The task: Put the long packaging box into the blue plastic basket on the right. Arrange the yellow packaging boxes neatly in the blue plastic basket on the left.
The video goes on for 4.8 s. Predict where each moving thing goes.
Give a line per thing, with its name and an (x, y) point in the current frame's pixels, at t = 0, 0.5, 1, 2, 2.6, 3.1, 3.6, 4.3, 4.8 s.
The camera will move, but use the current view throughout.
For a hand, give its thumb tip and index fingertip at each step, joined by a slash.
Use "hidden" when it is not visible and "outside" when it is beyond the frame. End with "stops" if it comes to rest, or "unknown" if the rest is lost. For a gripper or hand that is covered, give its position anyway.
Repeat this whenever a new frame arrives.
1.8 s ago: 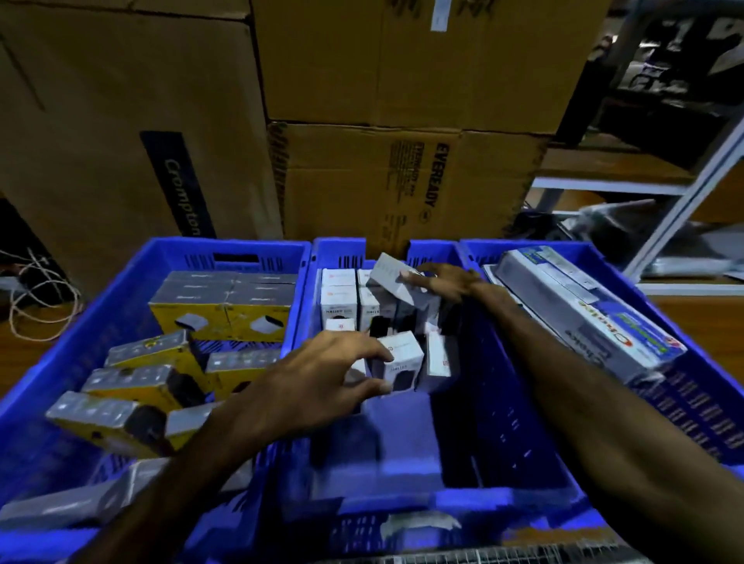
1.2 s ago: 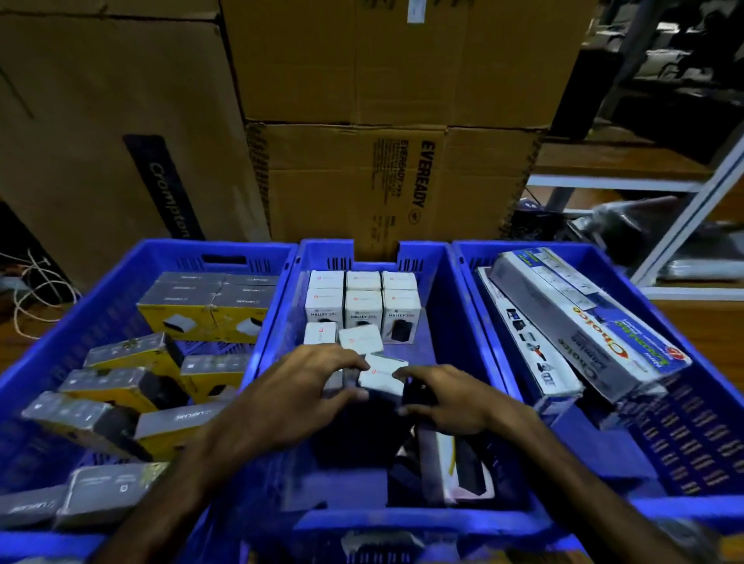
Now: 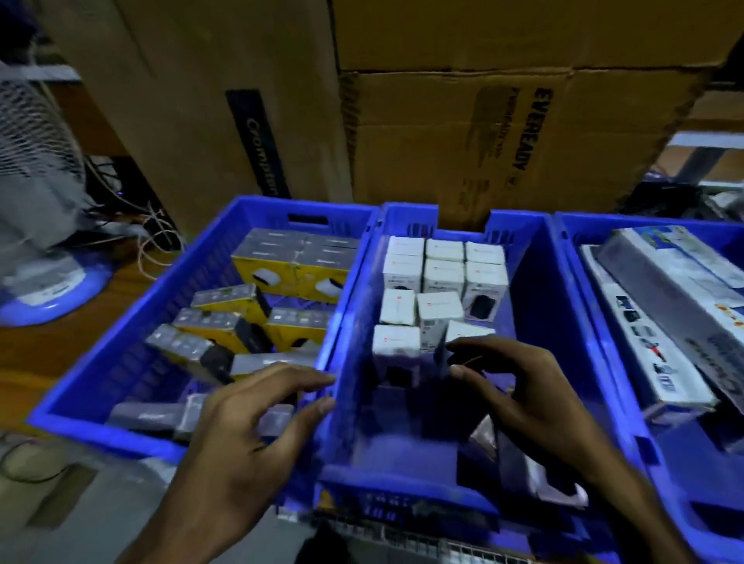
yellow and grey Lapcare box: (230, 302) (230, 302) (222, 291) (240, 257) (276, 266) (257, 267) (225, 264) (116, 227) (116, 227)
yellow and grey Lapcare box: (299, 328) (299, 328) (299, 328) (299, 328) (299, 328) (299, 328) (299, 328) (266, 287) (215, 243)
left hand: (332, 397)/(335, 384) (178, 299)/(185, 292) (237, 301)/(255, 283) (258, 265)/(257, 243) (299, 284)/(294, 260) (301, 287)/(292, 257) (285, 290)/(280, 268) (273, 286)/(281, 263) (227, 256)/(230, 232)
right hand: (454, 368)/(450, 350) (266, 292)/(275, 277) (273, 297)/(274, 271) (313, 253)/(335, 231) (339, 275)/(370, 258) (339, 276)/(370, 256) (335, 272)/(371, 255) (317, 256)/(344, 251) (270, 259)/(292, 241)

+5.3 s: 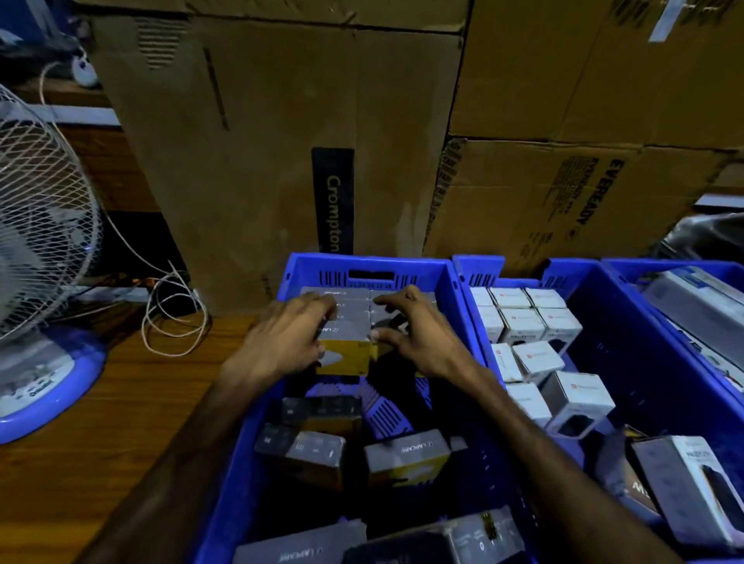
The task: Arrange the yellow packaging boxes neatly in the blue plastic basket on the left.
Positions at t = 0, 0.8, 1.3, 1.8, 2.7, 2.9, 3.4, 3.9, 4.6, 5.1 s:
yellow and grey Lapcare box: (322, 415) (322, 415) (322, 415) (326, 413) (343, 404) (352, 377) (389, 355) (404, 351) (417, 359) (415, 366)
left hand: (327, 346)/(335, 314) (338, 328)/(339, 315) (350, 341)/(353, 326) (320, 407)/(329, 379) (360, 396)/(342, 388) (357, 352)/(348, 340) (350, 322)/(358, 308) (388, 357)/(385, 315) (404, 356)/(396, 346) (401, 365)/(401, 333)
right hand: (372, 333)/(376, 302) (442, 330)/(449, 296) (444, 331)/(449, 301) (452, 336)/(453, 316) (454, 338)/(455, 321) (451, 338)/(451, 319) (434, 360)/(438, 333) (433, 353)/(437, 325) (469, 358)/(486, 350) (470, 356)/(493, 339)

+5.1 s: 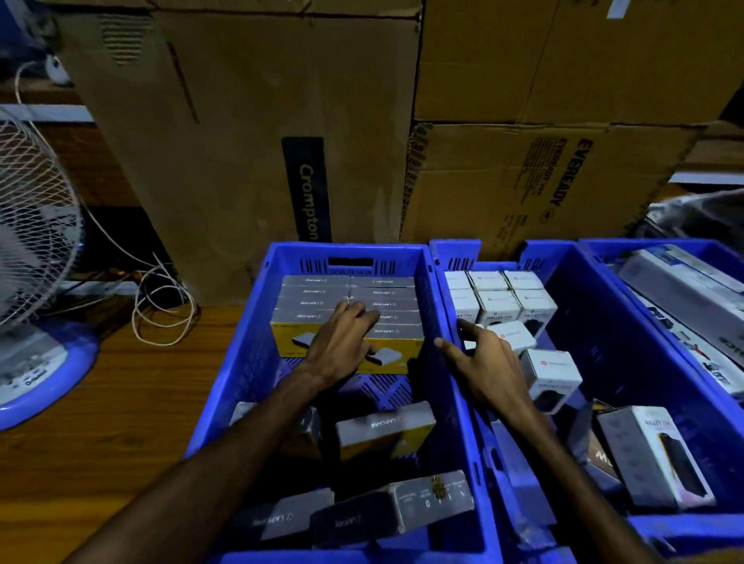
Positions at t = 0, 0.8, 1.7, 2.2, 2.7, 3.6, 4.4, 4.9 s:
yellow and grey Lapcare box: (386, 433) (383, 424) (310, 328) (295, 331) (299, 339) (299, 332) stops
yellow and grey Lapcare box: (296, 433) (296, 433) (296, 433) (296, 433) (296, 433) (270, 430) (308, 350) (295, 354)
left hand: (376, 347)/(377, 316) (366, 421)/(362, 391) (256, 321)/(253, 302) (251, 354)/(263, 329) (259, 359)/(268, 341) (250, 360)/(264, 347) (275, 358)/(264, 320) (267, 353)/(263, 320)
right hand: (435, 334)/(461, 318) (436, 375)/(441, 341) (338, 318)/(348, 288) (326, 324)/(334, 301) (331, 337)/(337, 317) (277, 438)/(279, 402) (357, 359)/(347, 322) (323, 361)/(327, 324)

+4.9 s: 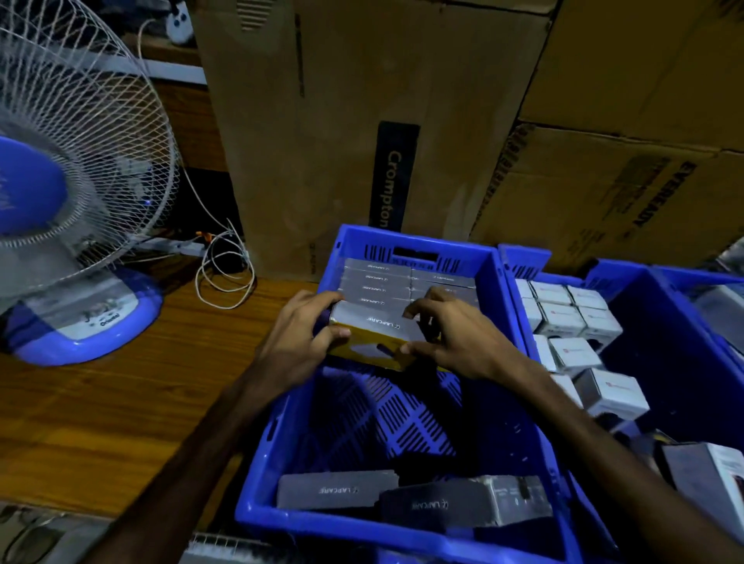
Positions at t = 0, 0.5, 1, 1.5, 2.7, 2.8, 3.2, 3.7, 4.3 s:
yellow and grey Lapcare box: (378, 335) (365, 338) (364, 347) stops
yellow and grey Lapcare box: (465, 501) (465, 501) (465, 501) (465, 501) (466, 380) (471, 380) (439, 348) (437, 339) (431, 344)
left hand: (347, 330)/(343, 297) (329, 327)/(327, 268) (331, 331)/(337, 283) (478, 540)/(470, 439) (404, 407)/(401, 361) (402, 393)/(395, 345) (388, 375)/(395, 349) (378, 375)/(386, 355) (386, 381)/(388, 362)
right hand: (400, 346)/(405, 311) (385, 342)/(390, 315) (384, 349)/(393, 333) (474, 402)/(468, 389) (534, 417)/(530, 376) (526, 406)/(521, 366) (473, 360)/(474, 326) (466, 345)/(480, 325) (446, 324)/(453, 313)

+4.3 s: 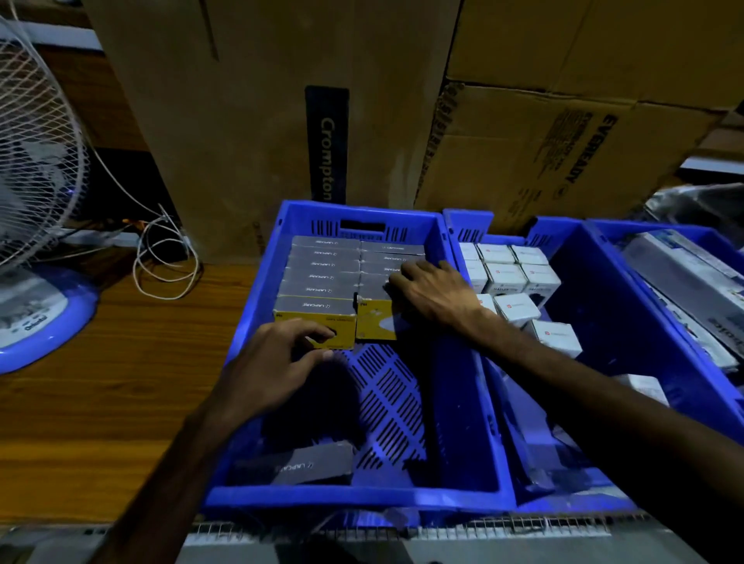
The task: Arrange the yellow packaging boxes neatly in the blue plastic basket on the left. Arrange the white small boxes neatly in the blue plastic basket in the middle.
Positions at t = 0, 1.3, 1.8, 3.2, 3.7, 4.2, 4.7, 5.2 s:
yellow and grey Lapcare box: (387, 314) (403, 309) stops
yellow and grey Lapcare box: (293, 466) (287, 476) (299, 440) (404, 337) (406, 340) (428, 342) (391, 324) (391, 324)
left hand: (330, 352)/(333, 334) (322, 341)/(326, 333) (309, 336)/(312, 327) (391, 338)/(384, 319) (401, 349)/(402, 308) (447, 329)/(439, 301) (497, 290)/(489, 285) (485, 297)/(489, 291)
right hand: (392, 291)/(400, 280) (353, 461)/(341, 425) (352, 422)/(347, 407) (476, 352)/(474, 350) (477, 354)/(476, 350) (523, 364)/(520, 345) (533, 319)/(511, 290) (529, 333)/(507, 299)

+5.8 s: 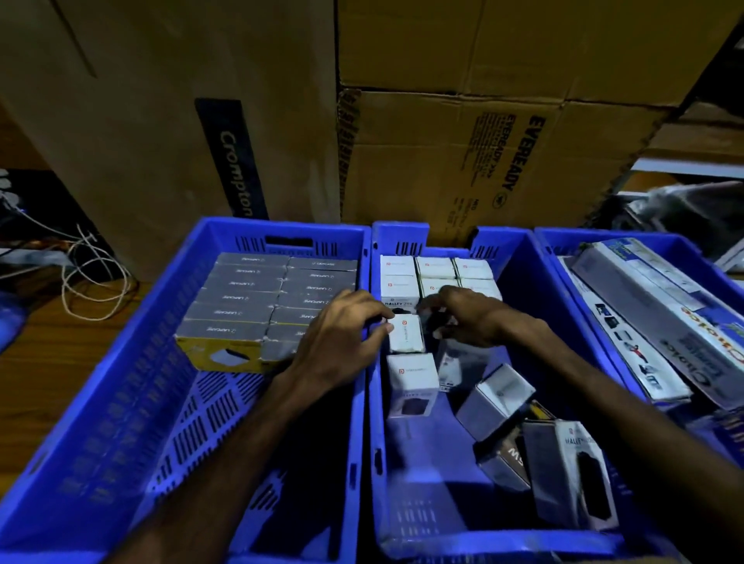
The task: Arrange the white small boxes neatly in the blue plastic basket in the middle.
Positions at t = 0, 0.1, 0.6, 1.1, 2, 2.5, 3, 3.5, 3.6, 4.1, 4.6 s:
small white Halley box: (405, 334) (403, 334) (412, 323) (430, 295) (404, 289) (433, 287) (404, 319) (403, 324) stops
small white Halley box: (413, 384) (413, 384) (413, 384) (413, 384) (413, 384) (413, 384) (413, 384) (413, 384) (413, 384) (415, 386) (455, 306)
left hand: (388, 324)/(388, 317) (385, 323)/(386, 317) (380, 322)/(382, 314) (388, 317)/(387, 287) (410, 342)/(388, 278) (427, 360)/(388, 259) (393, 317)/(367, 265) (383, 322)/(378, 275) (385, 326)/(382, 278) (396, 330)/(401, 302) (403, 323)/(405, 304)
right hand: (439, 332)/(417, 312) (429, 329)/(394, 308) (435, 330)/(420, 295) (452, 295)/(451, 265) (477, 258)/(452, 263) (462, 273)/(453, 250) (418, 326)/(419, 289) (416, 331)/(430, 330) (420, 331)/(431, 335) (430, 406)/(412, 350) (479, 308)/(475, 270)

